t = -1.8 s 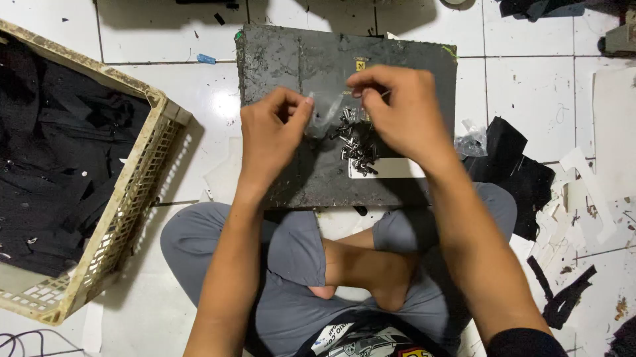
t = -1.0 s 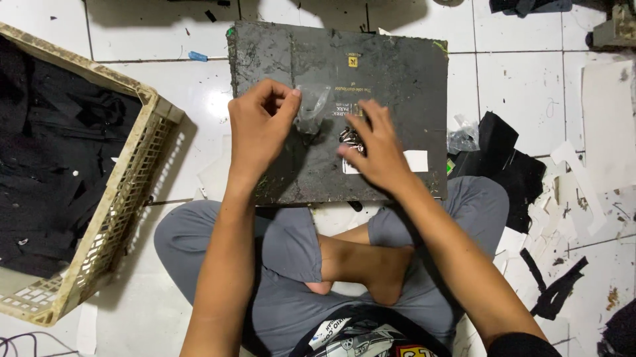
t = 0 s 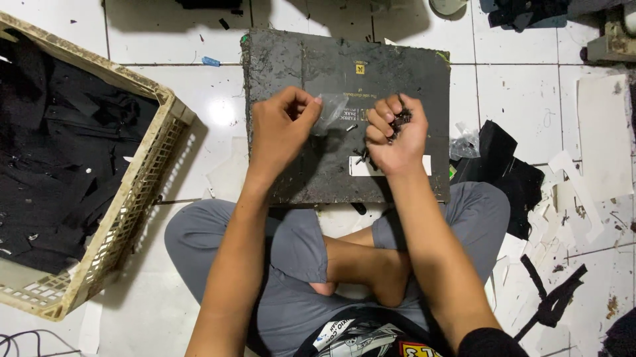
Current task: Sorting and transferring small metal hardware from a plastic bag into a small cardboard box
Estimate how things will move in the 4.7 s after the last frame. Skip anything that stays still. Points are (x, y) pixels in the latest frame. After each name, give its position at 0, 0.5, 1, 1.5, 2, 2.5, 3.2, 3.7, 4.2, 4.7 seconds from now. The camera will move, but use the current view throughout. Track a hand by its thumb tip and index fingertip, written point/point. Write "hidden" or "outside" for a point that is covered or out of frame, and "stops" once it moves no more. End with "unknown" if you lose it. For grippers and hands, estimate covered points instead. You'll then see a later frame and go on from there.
clear plastic bag for dark pins: (331, 114) (337, 114) (335, 115) (335, 115) (332, 114) (301, 116) (302, 114) (303, 113) (306, 114) (318, 118)
large bunch of dark metal pins: (399, 121) (394, 107) (365, 90) (354, 90) hidden hidden hidden hidden hidden hidden
small bunch of dark metal pins: (365, 158) (365, 158) (365, 158) (365, 158) (365, 158) (365, 158) (368, 150) (380, 152) (386, 145) (392, 138)
left hand: (318, 104)/(316, 113) (325, 105)/(322, 111) (326, 105)/(322, 116) (327, 106)/(322, 115) (322, 105)/(320, 113) (279, 110)/(277, 115) (281, 103)/(280, 111) (283, 101)/(281, 109) (289, 105)/(286, 111) (303, 113)/(300, 118)
right hand: (404, 95)/(403, 112) (423, 72)/(405, 88) (397, 50)/(374, 73) (392, 51)/(364, 72) (401, 50)/(367, 68) (327, 103)/(312, 101) (351, 163)/(378, 126) (379, 149)/(379, 144) (359, 141)/(371, 146) (393, 112)/(393, 124)

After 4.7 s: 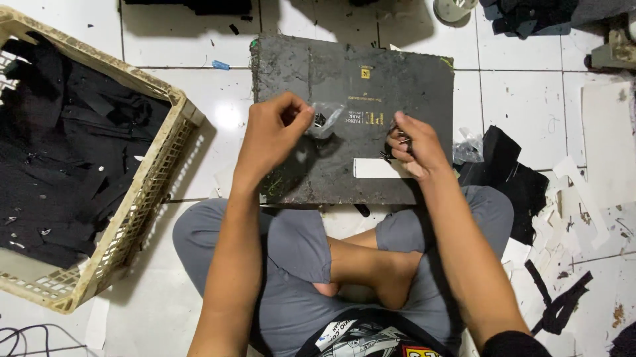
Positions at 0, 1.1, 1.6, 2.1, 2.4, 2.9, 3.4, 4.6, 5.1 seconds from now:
clear plastic bag for dark pins: (326, 119) (321, 117) (320, 121) (302, 126) (326, 122) (343, 124) (342, 124) (324, 124) (330, 126)
small bunch of dark metal pins: (399, 139) (336, 103) hidden hidden hidden hidden hidden hidden hidden
left hand: (311, 114)/(308, 119) (310, 115)/(308, 120) (304, 120)/(305, 124) (278, 121)/(278, 126) (312, 116)/(310, 122) (331, 117)/(327, 128) (327, 117)/(324, 128) (311, 118)/(308, 124) (315, 113)/(314, 124)
right hand: (399, 113)/(400, 125) (372, 63)/(345, 76) (395, 62)/(361, 70) (319, 112)/(317, 107) (373, 115)/(374, 112) (388, 160)/(388, 154) (397, 126)/(395, 119) (348, 94)/(349, 96) (345, 111)/(345, 104)

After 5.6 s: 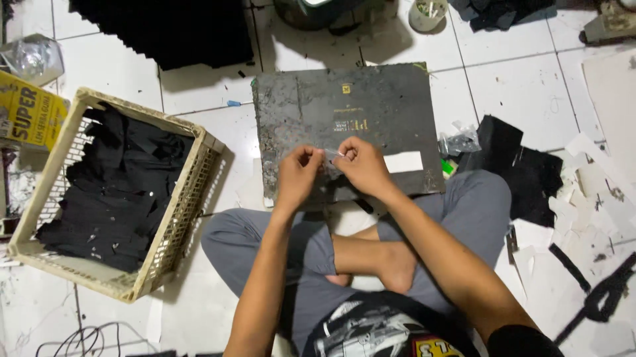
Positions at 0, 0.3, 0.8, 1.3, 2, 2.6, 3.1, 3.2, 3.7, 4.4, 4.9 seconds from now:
clear plastic bag for dark pins: (330, 163) (341, 169) (346, 178) (350, 175) (353, 175) (356, 175) (353, 177) (348, 177) (344, 179) (343, 177) (338, 177)
left hand: (319, 154)/(320, 159) (340, 168)/(332, 157) (350, 170)/(356, 168) (337, 169)/(331, 183) (341, 177)/(335, 183) (344, 170)/(344, 169) (337, 168)/(341, 165) (338, 168)/(337, 160) (335, 177)/(338, 174) (346, 173)/(346, 172) (328, 178)/(330, 177)
right hand: (336, 162)/(340, 156) (349, 170)/(353, 164) (352, 173)/(369, 189) (366, 167)/(369, 160) (348, 191)/(343, 158) (352, 175)/(348, 173) (359, 163)/(356, 159) (354, 172)/(358, 152) (353, 181)/(352, 178) (351, 181)/(345, 172) (337, 185)/(337, 178)

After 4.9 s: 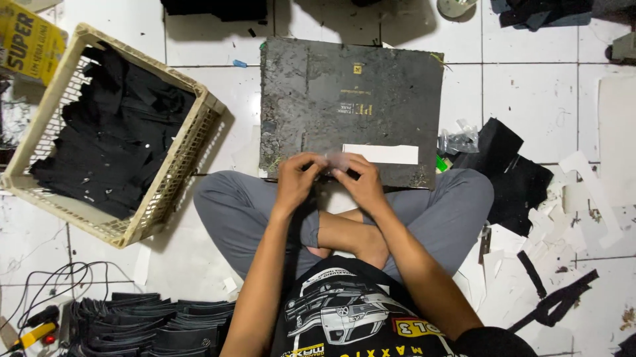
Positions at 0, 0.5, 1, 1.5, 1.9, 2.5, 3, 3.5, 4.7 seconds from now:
clear plastic bag for dark pins: (335, 164) (340, 153) (348, 152) (348, 171) (344, 185) (346, 187) (346, 193) (342, 197) (323, 190)
left hand: (324, 163)/(327, 162) (327, 155)/(326, 150) (344, 174)/(331, 158) (344, 187)/(332, 166) (350, 191)/(332, 162) (351, 198)/(337, 163) (346, 207)/(338, 175) (337, 213)/(332, 182) (326, 208)/(308, 174)
right hand: (333, 171)/(334, 165) (350, 158)/(343, 164) (356, 163)/(349, 168) (350, 192)/(345, 164) (355, 197)/(350, 168) (344, 205)/(351, 170) (342, 206)/(348, 173) (346, 212)/(341, 185) (324, 204)/(326, 176)

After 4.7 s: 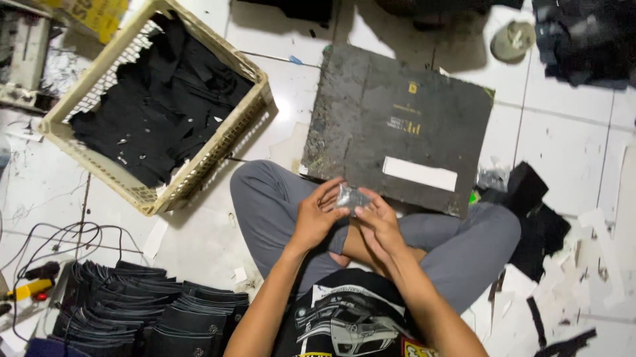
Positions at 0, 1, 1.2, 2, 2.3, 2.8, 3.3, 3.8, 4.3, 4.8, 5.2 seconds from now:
clear plastic bag for dark pins: (351, 197) (316, 170) (311, 164) (180, 170) (200, 169) stops
left hand: (351, 214)/(340, 178) (235, 192)/(234, 185) (246, 193)/(247, 191) (237, 185)/(240, 184) (230, 188)/(235, 185) (239, 195)/(242, 188) (357, 193)/(349, 155) (296, 137)/(272, 108) (205, 61)/(200, 56) outside (194, 18)/(200, 19)
right hand: (353, 210)/(358, 185) (331, 172)/(324, 170) (323, 169)/(318, 165) (190, 163)/(193, 172) (189, 143)/(191, 151) (291, 211)/(278, 193) (355, 178)/(352, 144) (333, 201)/(332, 159) (302, 83)/(302, 66) (326, 99)/(329, 93) (322, 93)/(324, 87)

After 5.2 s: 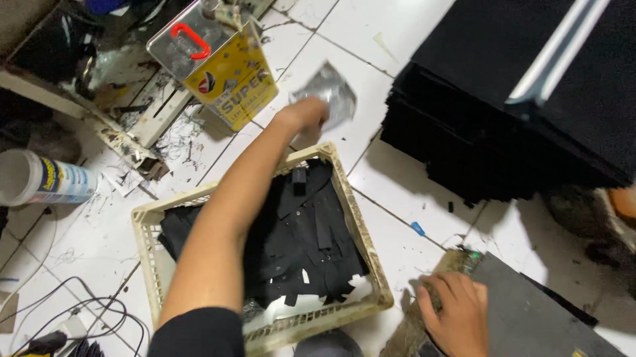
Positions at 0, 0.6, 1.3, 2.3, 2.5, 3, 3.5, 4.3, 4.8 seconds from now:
small open cardboard box: (326, 97) (336, 108) (359, 181) outside stops
left hand: (309, 127)/(315, 129) (311, 114)/(314, 91) (309, 179)/(331, 137) outside outside outside outside outside outside
right hand: (419, 290)/(423, 281) (339, 132)/(358, 120) (387, 223)/(399, 195) outside outside outside outside outside outside

